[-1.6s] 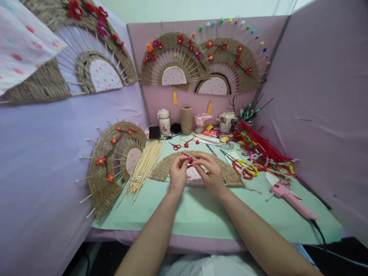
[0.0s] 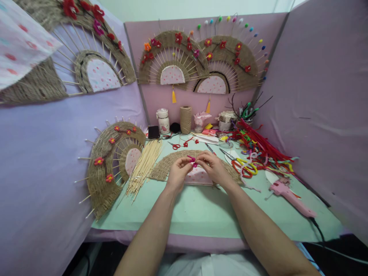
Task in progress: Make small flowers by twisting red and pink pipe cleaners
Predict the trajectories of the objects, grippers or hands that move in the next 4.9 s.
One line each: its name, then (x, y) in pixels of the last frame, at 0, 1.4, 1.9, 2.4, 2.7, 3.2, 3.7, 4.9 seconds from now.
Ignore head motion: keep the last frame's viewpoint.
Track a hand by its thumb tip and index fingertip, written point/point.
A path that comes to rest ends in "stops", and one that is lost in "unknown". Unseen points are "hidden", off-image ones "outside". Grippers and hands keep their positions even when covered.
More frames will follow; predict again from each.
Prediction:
pink pipe cleaner flower: (194, 162) (195, 164) (195, 162) (194, 161) (192, 161) (194, 161) (195, 162) (198, 171)
left hand: (194, 163)/(192, 160) (195, 165)/(193, 163) (194, 163)/(192, 161) (192, 162)/(191, 161) (191, 161)/(188, 159) (193, 162)/(189, 160) (194, 162)/(190, 160) (198, 170)/(196, 168)
right hand: (198, 160)/(196, 162) (201, 156)/(200, 160) (199, 159)/(199, 162) (197, 159)/(197, 163) (195, 160)/(196, 166) (196, 162)/(196, 159) (198, 159)/(198, 158) (202, 169)/(200, 172)

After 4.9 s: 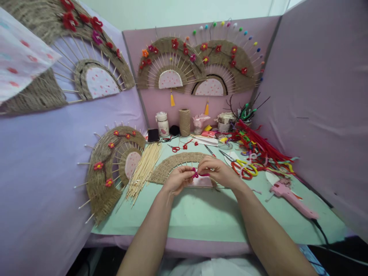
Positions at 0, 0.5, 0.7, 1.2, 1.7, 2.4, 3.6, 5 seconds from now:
pink pipe cleaner flower: (196, 174) (197, 172) (197, 172) (193, 165) (192, 166) (188, 162) (191, 172) (193, 170)
left hand: (197, 172)/(195, 170) (197, 171)/(195, 170) (197, 171)/(196, 168) (191, 166)/(191, 164) (192, 166)/(191, 164) (188, 162)/(187, 160) (189, 170)/(189, 168) (193, 170)/(191, 168)
right hand: (200, 171)/(198, 175) (198, 167)/(198, 169) (198, 167)/(199, 170) (198, 163)/(198, 167) (193, 166)/(195, 170) (196, 161)/(194, 165) (198, 173)/(195, 173) (196, 168)/(198, 173)

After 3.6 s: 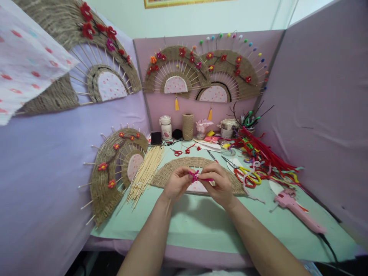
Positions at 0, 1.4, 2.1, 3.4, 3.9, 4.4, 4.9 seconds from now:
pink pipe cleaner flower: (195, 177) (196, 175) (198, 172) (203, 174) (198, 173) (198, 175) (194, 170)
left hand: (193, 175)/(192, 173) (196, 175)/(194, 173) (196, 172)/(197, 172) (203, 180)/(206, 181) (198, 174)/(196, 173) (196, 175)/(200, 177) (194, 171)/(192, 170)
right hand: (202, 179)/(199, 179) (199, 173)/(201, 178) (203, 169)/(201, 173) (199, 175)/(201, 179) (201, 174)/(198, 170) (198, 173)/(200, 180) (198, 170)/(198, 172)

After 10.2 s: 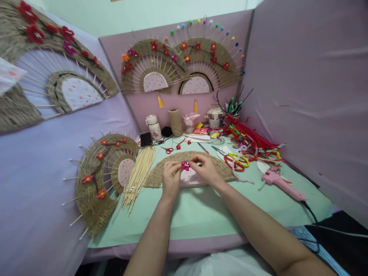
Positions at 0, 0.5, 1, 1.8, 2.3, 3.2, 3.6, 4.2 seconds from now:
right hand: (191, 163)/(190, 164) (188, 162)/(188, 159) (187, 165)/(190, 169) (189, 160)/(188, 164) (188, 168)/(183, 161) (187, 164)/(187, 165) (187, 164)/(186, 164) (191, 159)/(187, 162)

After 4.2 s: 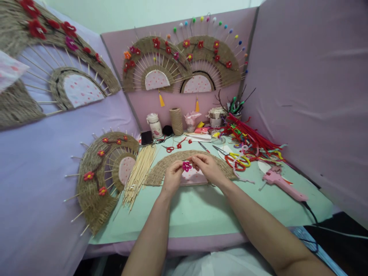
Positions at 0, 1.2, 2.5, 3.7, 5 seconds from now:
right hand: (192, 157)/(188, 161) (191, 165)/(187, 166) (189, 165)/(185, 165) (188, 167)/(186, 165) (193, 162)/(190, 163)

